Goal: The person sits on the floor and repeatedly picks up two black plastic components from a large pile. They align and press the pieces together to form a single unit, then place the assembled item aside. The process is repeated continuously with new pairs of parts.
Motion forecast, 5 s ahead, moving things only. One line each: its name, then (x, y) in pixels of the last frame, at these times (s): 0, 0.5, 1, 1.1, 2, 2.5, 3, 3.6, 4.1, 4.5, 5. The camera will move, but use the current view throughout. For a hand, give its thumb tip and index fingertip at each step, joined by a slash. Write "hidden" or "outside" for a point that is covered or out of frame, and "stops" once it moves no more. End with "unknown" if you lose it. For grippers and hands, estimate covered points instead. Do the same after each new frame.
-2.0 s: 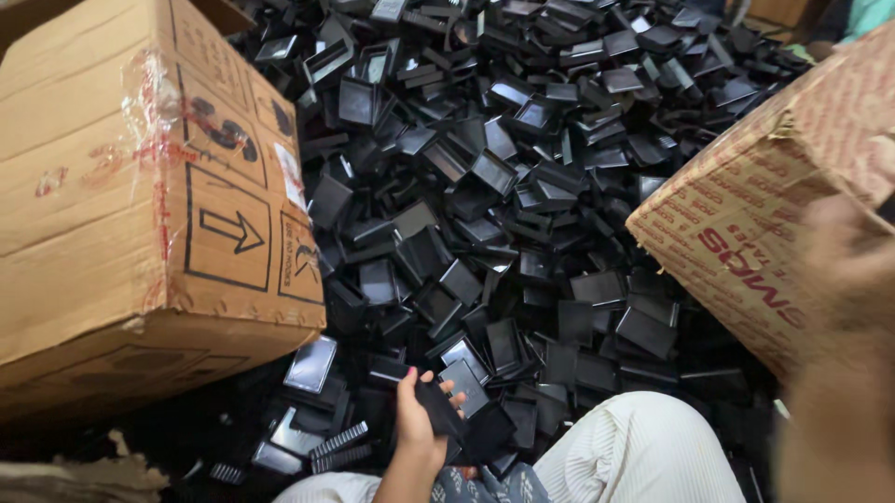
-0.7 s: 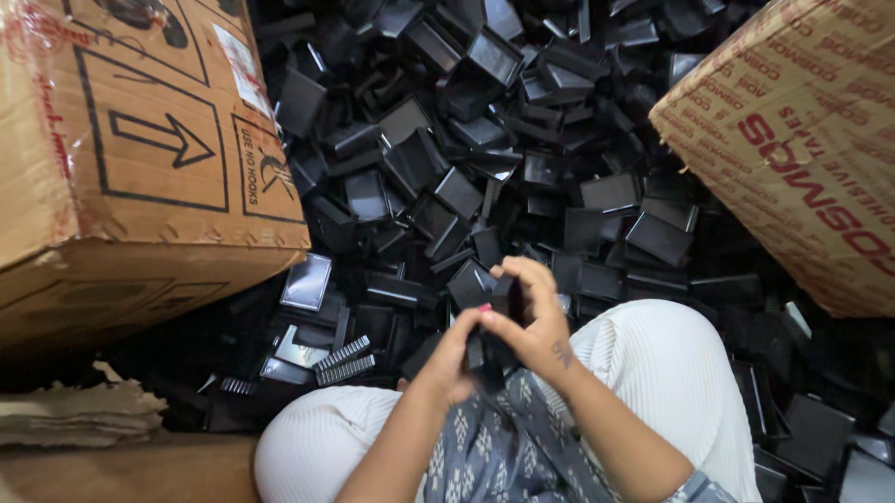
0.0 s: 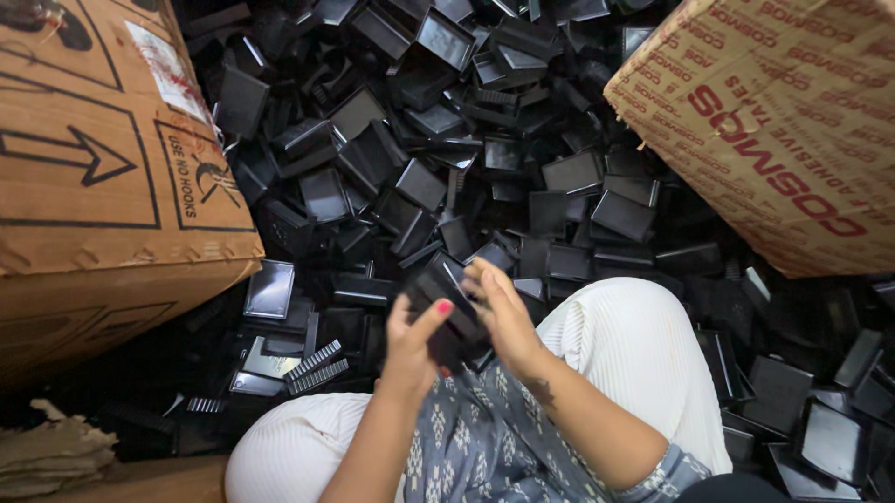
black plastic case piece: (436, 305) (373, 285) (453, 308) (446, 305) (454, 309) (406, 303) (432, 301) (436, 300) (434, 288) (434, 314) (427, 317)
black plastic case piece: (466, 321) (442, 316) (477, 313) (474, 317) (474, 294) (628, 299) hidden hidden hidden hidden hidden
black plastic case piece: hidden hidden hidden hidden hidden hidden hidden hidden (532, 238) (513, 256) (442, 311)
left hand: (444, 306)/(432, 283) (369, 288)/(360, 274) (482, 334)/(454, 287) (474, 329)/(446, 285) (486, 338)/(453, 280) (440, 309)/(391, 266) (457, 312)/(410, 268) (472, 309)/(426, 264) (467, 299)/(423, 259) (445, 294)/(420, 280) (402, 271)/(438, 286)
right hand: (486, 280)/(472, 264) (445, 339)/(463, 263) (470, 294)/(471, 260) (463, 300)/(465, 263) (465, 316)/(461, 261) (615, 302)/(623, 235) (880, 163)/outside (550, 324)/(583, 314) (536, 284)/(529, 274) (493, 255)/(507, 231) (449, 346)/(439, 331)

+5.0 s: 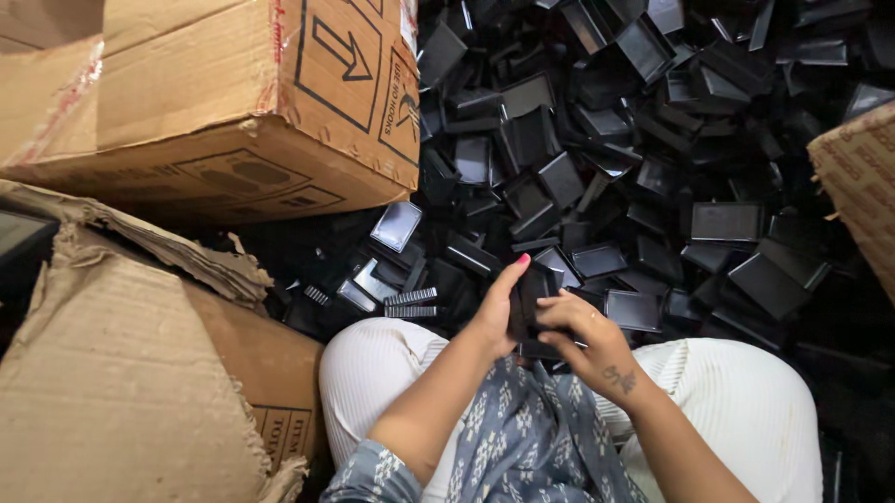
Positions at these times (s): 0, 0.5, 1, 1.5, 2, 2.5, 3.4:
black plastic case piece: (526, 305) (534, 311) (521, 302) (519, 305) (517, 306) (508, 319) (518, 315)
black plastic case piece: (544, 305) (553, 308) (531, 300) (530, 302) (528, 309) (520, 317) (531, 312)
black plastic case piece: hidden hidden hidden (582, 274) (545, 327) hidden hidden
left hand: (520, 254)/(547, 281) (527, 257)/(559, 268) (519, 263)/(520, 273) (523, 276)/(509, 281) (538, 309)/(520, 285) (507, 292)/(504, 294) (530, 298)/(516, 280)
right hand: (542, 338)/(541, 319) (541, 363)/(540, 240) (568, 388)/(556, 305) (563, 303)/(596, 259) (530, 347)/(547, 308) (593, 328)/(598, 301) (560, 288)/(536, 274)

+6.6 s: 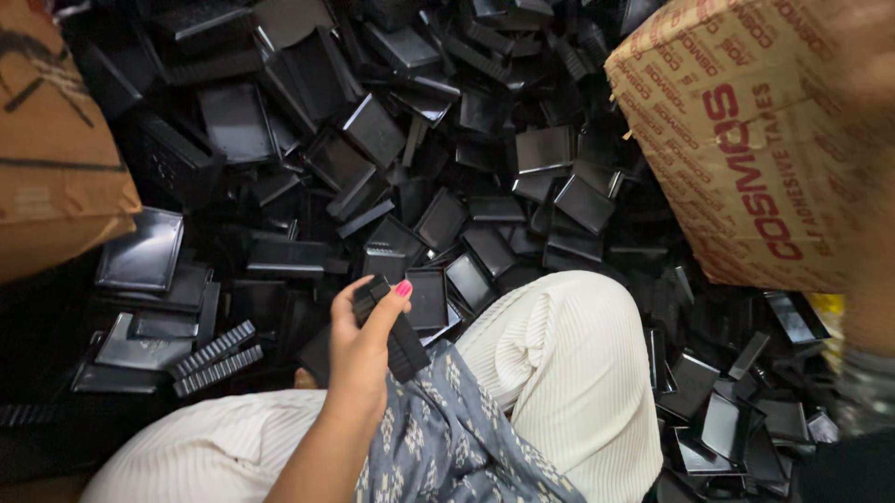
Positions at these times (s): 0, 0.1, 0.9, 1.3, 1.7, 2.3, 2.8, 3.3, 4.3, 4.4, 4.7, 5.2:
black plastic case piece: (392, 330) (394, 329) (409, 277) (404, 294) (375, 291) (369, 282) (358, 280) (386, 302) (342, 273) (345, 278) (347, 270) (414, 251)
black plastic case piece: hidden hidden (502, 107) (457, 233) (402, 284) (400, 274) (641, 200) hidden hidden hidden hidden hidden
black plastic case piece: hidden hidden hidden hidden hidden hidden hidden hidden (377, 269) (383, 265) (381, 263) (455, 250)
left hand: (399, 294)/(378, 279) (400, 293)/(379, 280) (401, 246)/(391, 251) (407, 269)/(385, 256) (393, 276)/(367, 239) (414, 313)/(381, 240) (389, 276)/(359, 243) (345, 260)/(366, 266) (308, 275)/(324, 238) (309, 274)/(326, 235) (328, 279)/(333, 233) (416, 300)/(385, 233)

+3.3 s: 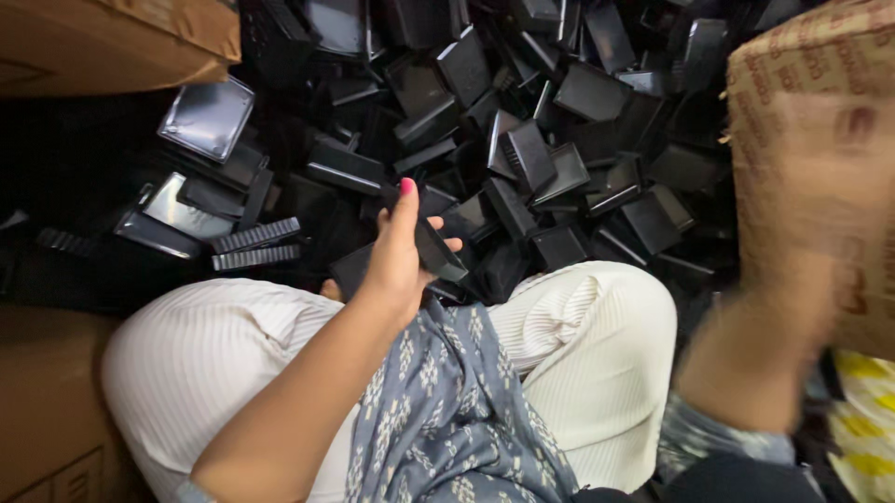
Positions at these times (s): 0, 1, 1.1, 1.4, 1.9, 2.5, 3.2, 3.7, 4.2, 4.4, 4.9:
black plastic case piece: (428, 240) (400, 197) (403, 202) (409, 193) (482, 194) (500, 274) hidden hidden hidden hidden hidden
black plastic case piece: hidden (434, 203) (443, 201) (440, 198) (523, 204) (575, 274) hidden hidden hidden hidden hidden
black plastic case piece: hidden hidden hidden hidden hidden hidden hidden (549, 262) (426, 237) (432, 246) (421, 268)
black plastic case piece: hidden (542, 162) (542, 162) (542, 162) (542, 162) (542, 162) (542, 162) (542, 162) (538, 163) (537, 164) (450, 252)
left hand: (405, 186)/(414, 200) (371, 187)/(389, 158) (374, 186)/(394, 154) (395, 195)/(401, 154) (475, 241)/(456, 168) (505, 276)/(504, 246) (452, 232)/(452, 194) (486, 290)/(504, 218) (397, 188)/(433, 206) (393, 194)/(443, 213) (374, 201)/(435, 221)
right hand: (714, 115)/(864, 55) (415, 240)/(416, 188) (422, 241)/(417, 189) (421, 249)/(428, 181) (471, 252)/(521, 167) (524, 305)/(552, 244) unknown

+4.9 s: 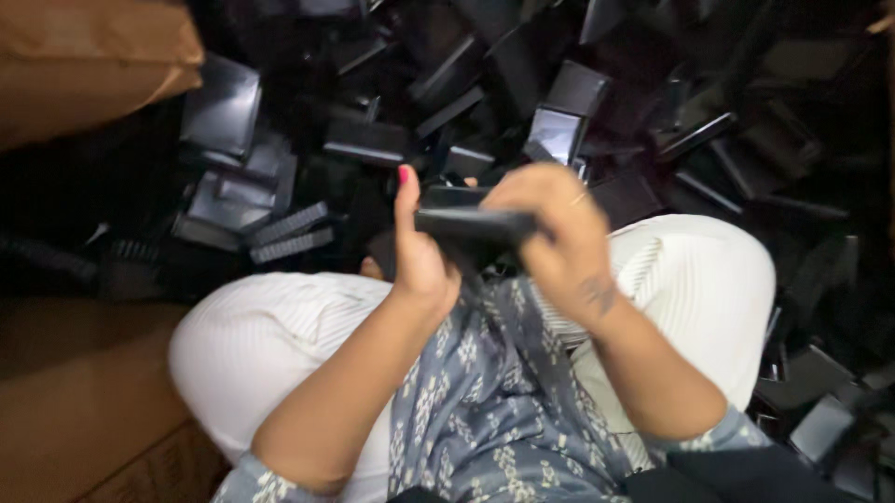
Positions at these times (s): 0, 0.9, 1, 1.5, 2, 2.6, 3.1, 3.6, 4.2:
black plastic case piece: (454, 240) (432, 205) (432, 206) (425, 197) (476, 249) hidden hidden hidden hidden
black plastic case piece: (478, 226) (450, 208) (448, 206) (445, 216) (483, 256) hidden hidden hidden hidden
black plastic case piece: hidden hidden hidden hidden hidden hidden hidden (562, 125) (473, 195)
left hand: (396, 174)/(467, 186) (386, 186)/(422, 167) (382, 189)/(412, 167) (447, 196)/(429, 163) (487, 223)/(451, 202) (428, 216)/(443, 167) (542, 265)/(519, 233) (534, 260)/(520, 248) (527, 239)/(466, 128)
right hand: (530, 216)/(510, 189) (457, 250)/(459, 193) (455, 252)/(456, 196) (456, 281)/(450, 211) (472, 291)/(471, 238) unknown

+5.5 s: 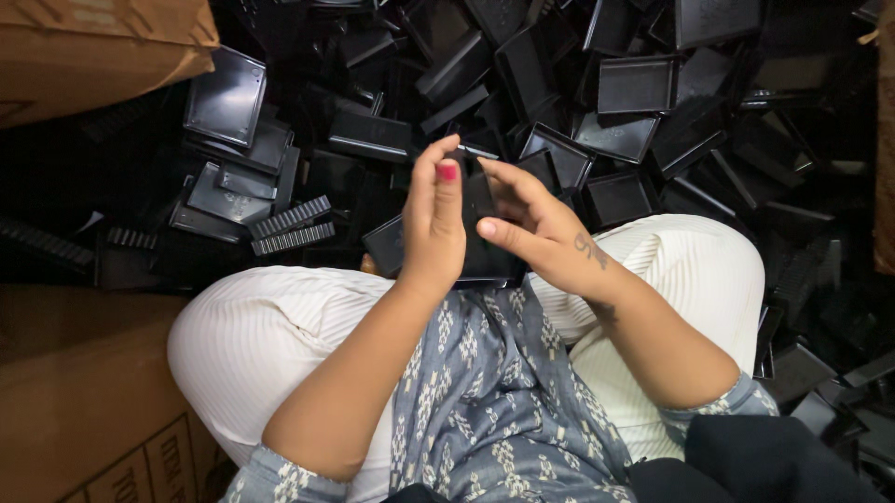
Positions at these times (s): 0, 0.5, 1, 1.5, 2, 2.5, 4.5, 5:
black plastic case piece: (478, 210) (479, 206) (469, 278) (448, 213) (621, 220) hidden hidden hidden
left hand: (445, 171)/(452, 142) (460, 176)/(463, 147) (432, 181)/(473, 227) (348, 137)/(420, 186) (463, 160)/(477, 174) (472, 250)/(481, 204) unknown
right hand: (485, 231)/(479, 164) (485, 245)/(471, 186) (482, 304)/(451, 264) (453, 265)/(472, 233) (591, 260)/(635, 251) outside outside (539, 130)/(535, 113)

